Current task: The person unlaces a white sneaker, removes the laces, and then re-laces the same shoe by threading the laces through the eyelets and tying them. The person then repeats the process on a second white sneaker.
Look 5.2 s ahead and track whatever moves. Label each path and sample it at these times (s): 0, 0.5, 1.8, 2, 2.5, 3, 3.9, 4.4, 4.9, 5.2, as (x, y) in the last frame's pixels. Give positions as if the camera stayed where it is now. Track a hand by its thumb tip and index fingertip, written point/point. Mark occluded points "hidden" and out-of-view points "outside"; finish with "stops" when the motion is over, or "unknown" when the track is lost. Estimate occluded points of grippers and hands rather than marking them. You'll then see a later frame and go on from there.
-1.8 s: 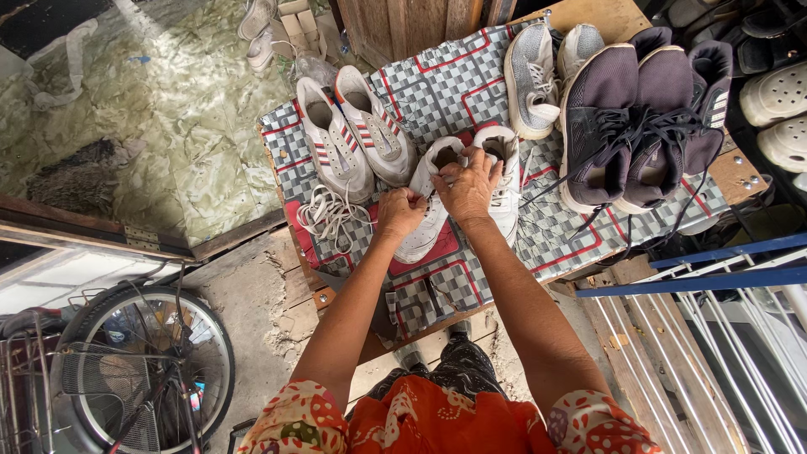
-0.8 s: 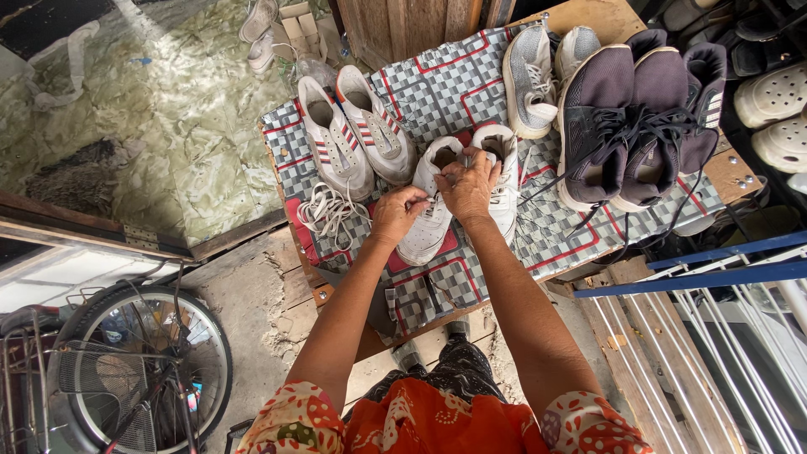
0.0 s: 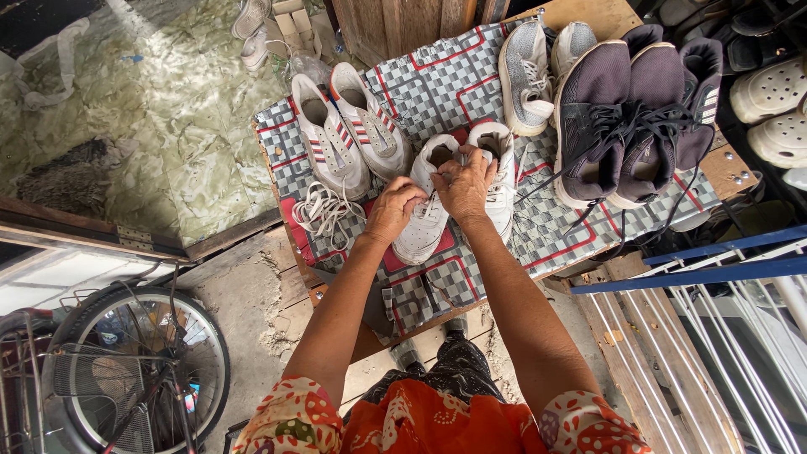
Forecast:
white shoelace: (424, 207) (423, 205) (411, 201) (413, 204) (410, 199) (423, 203) (432, 199) (433, 194) (421, 200) (424, 196)
left hand: (420, 201)/(425, 194) (421, 196)/(421, 192) (395, 197)/(398, 199) (401, 190)/(394, 195) (396, 176)/(403, 177) (427, 204)/(417, 195) (427, 204)/(417, 184) (433, 204)/(424, 199) (416, 204)/(410, 200) (431, 207)/(427, 205)
right hand: (432, 180)/(440, 174) (432, 180)/(440, 174) (435, 180)/(441, 174) (434, 181)/(441, 175) (436, 181)/(443, 174) (437, 181)/(445, 174) (456, 183)/(460, 168) (441, 187)/(445, 168) stops

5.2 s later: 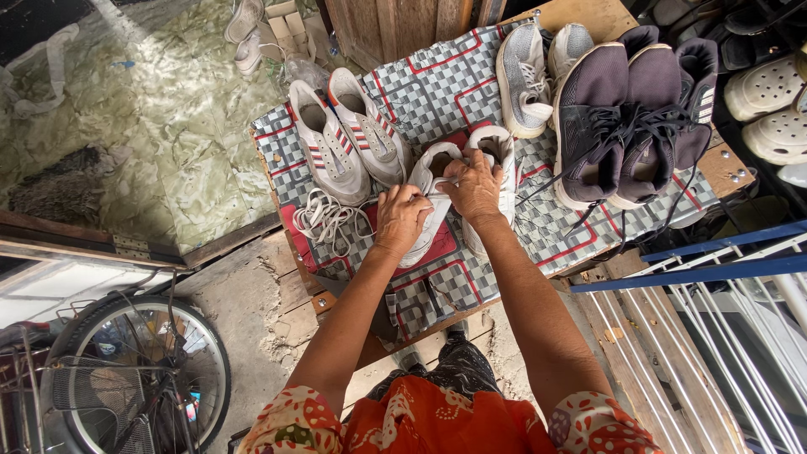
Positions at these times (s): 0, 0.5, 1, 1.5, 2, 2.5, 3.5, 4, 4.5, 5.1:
white shoelace: (426, 199) (419, 207) (421, 206) (399, 209) (419, 203) (399, 216) (410, 209) stops
left hand: (433, 210)/(429, 207) (423, 211)/(413, 208) (427, 212)/(422, 211) (377, 194)/(384, 195) (430, 208)/(424, 206) (379, 185)/(386, 187) (432, 211)/(431, 210) (382, 199)/(378, 187) (388, 201)/(387, 193) (387, 201)/(386, 195)
right hand: (438, 190)/(445, 177) (439, 189)/(447, 176) (439, 192)/(447, 177) (438, 192)/(449, 180) (437, 192)/(448, 179) (439, 192)/(448, 178) (439, 192)/(449, 179) (432, 203)/(438, 194) (426, 201)/(430, 196) (421, 180)/(427, 180)

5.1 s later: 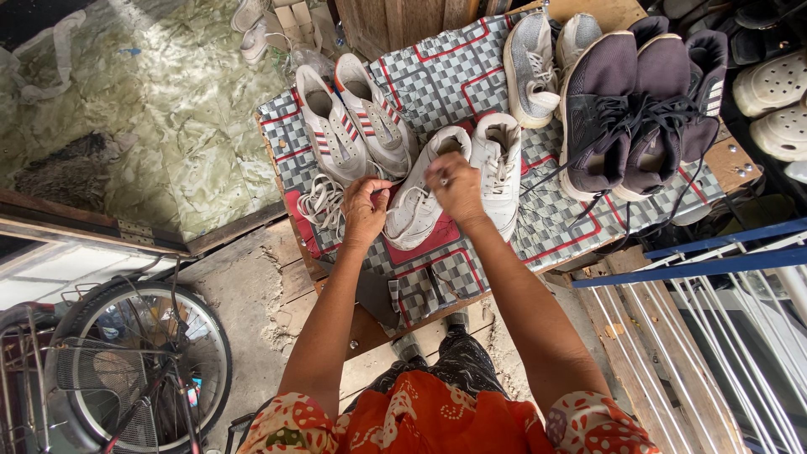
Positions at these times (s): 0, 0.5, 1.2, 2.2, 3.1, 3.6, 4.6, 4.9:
white shoelace: (409, 199) (402, 199) (461, 183) (419, 184) (418, 183) (416, 198) (423, 191) (410, 194)
left hand: (389, 192)/(389, 185) (384, 194)/(385, 187) (415, 216)/(406, 213) (416, 200)/(415, 195) (418, 206)/(414, 188) (410, 212)/(409, 216) (424, 194)/(417, 192) (395, 188)/(400, 189)
right hand: (424, 170)/(430, 170) (413, 197)/(407, 185) (491, 173)/(509, 138) (428, 176)/(431, 163) (432, 174)/(434, 162) stops

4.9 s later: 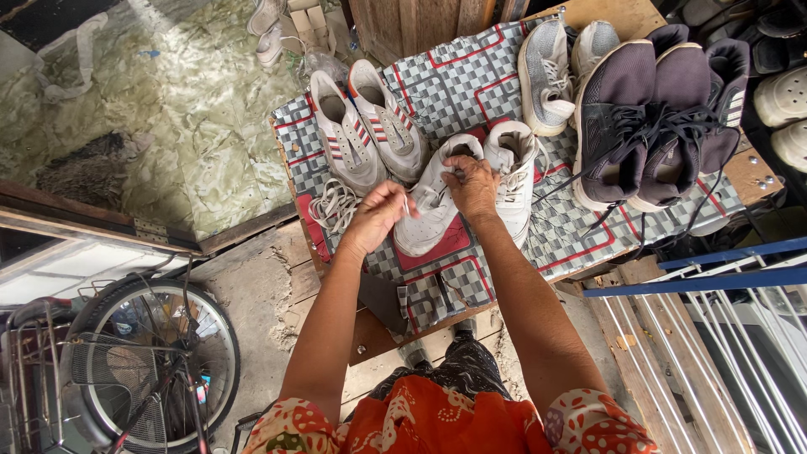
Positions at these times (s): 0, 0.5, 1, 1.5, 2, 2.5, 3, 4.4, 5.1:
white shoelace: (415, 201) (424, 205) (405, 211) (403, 205) (424, 211) (380, 227) (375, 222) (365, 236) (423, 202)
left hand: (399, 194)/(405, 195) (426, 199)/(419, 198) (398, 182)/(395, 189) (401, 182)/(404, 182) (433, 222)/(427, 210) (439, 213)/(433, 206) (439, 208)/(430, 204) (438, 223)/(424, 212) (429, 216)/(417, 199)
right hand: (442, 177)/(444, 166) (441, 179)/(443, 166) (442, 180)/(443, 168) (439, 180)/(442, 168) (455, 204)/(459, 193) (446, 183)/(458, 162) (441, 175)/(451, 172) stops

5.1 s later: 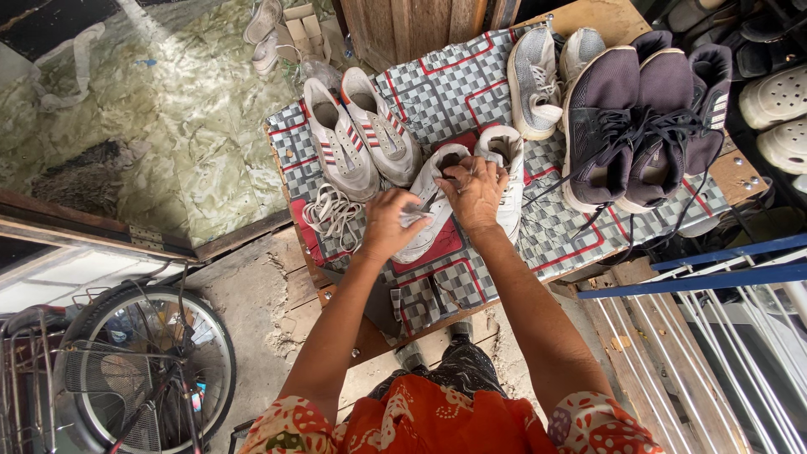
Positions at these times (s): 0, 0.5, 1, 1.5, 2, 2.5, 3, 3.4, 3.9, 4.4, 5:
white shoelace: (421, 208) (418, 210) (413, 219) (397, 221) (374, 233) (404, 211) (412, 225) (413, 217) (462, 145) (430, 198) (424, 199)
left hand: (428, 221)/(415, 204) (422, 215)/(422, 216) (430, 228)/(417, 219) (381, 195)/(390, 200) (428, 219)/(421, 221) (406, 209)/(399, 199) (409, 213)/(402, 212) (402, 206)/(397, 206) (420, 221)/(414, 214) (432, 221)/(425, 218) (424, 212)/(419, 207)
right hand: (437, 185)/(445, 174) (441, 187)/(441, 176) (439, 189)/(439, 178) (443, 187)/(444, 179) (444, 187)/(445, 178) (443, 188)/(448, 181) (442, 215)/(440, 203) (436, 214)/(440, 209) (496, 118)/(517, 97) (433, 196)/(430, 178) (434, 179)/(434, 171)

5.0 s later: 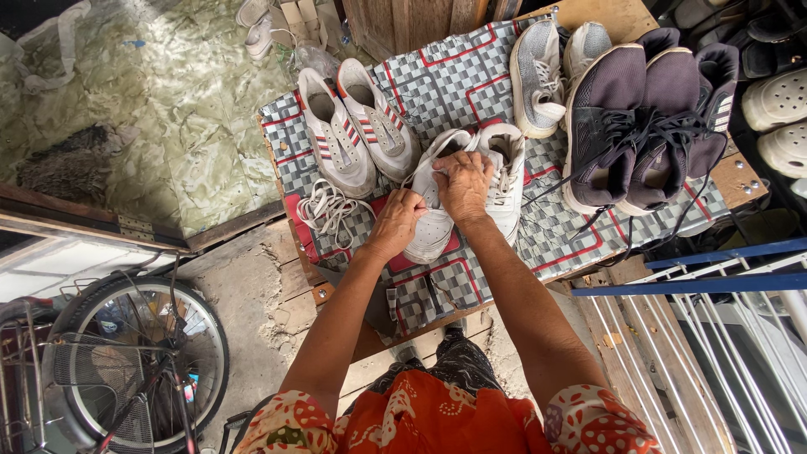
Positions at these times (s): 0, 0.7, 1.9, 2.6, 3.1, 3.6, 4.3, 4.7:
white shoelace: (425, 197) (436, 212) (437, 200) (447, 233) (445, 217) (469, 201) (517, 221) (513, 229)
left hand: (425, 210)/(420, 205) (422, 243)/(414, 209) (437, 252)/(415, 215) (436, 252)/(415, 215) (430, 246)/(418, 216) (429, 244)/(418, 212) (437, 239)/(416, 197) (438, 241)/(420, 199)
right hand: (436, 176)/(436, 168) (432, 227)/(436, 213) (431, 234)/(432, 229) (453, 228)/(466, 220) (443, 226)/(453, 218) (507, 176)/(501, 181) (453, 220)/(447, 205) (443, 224)/(443, 223)

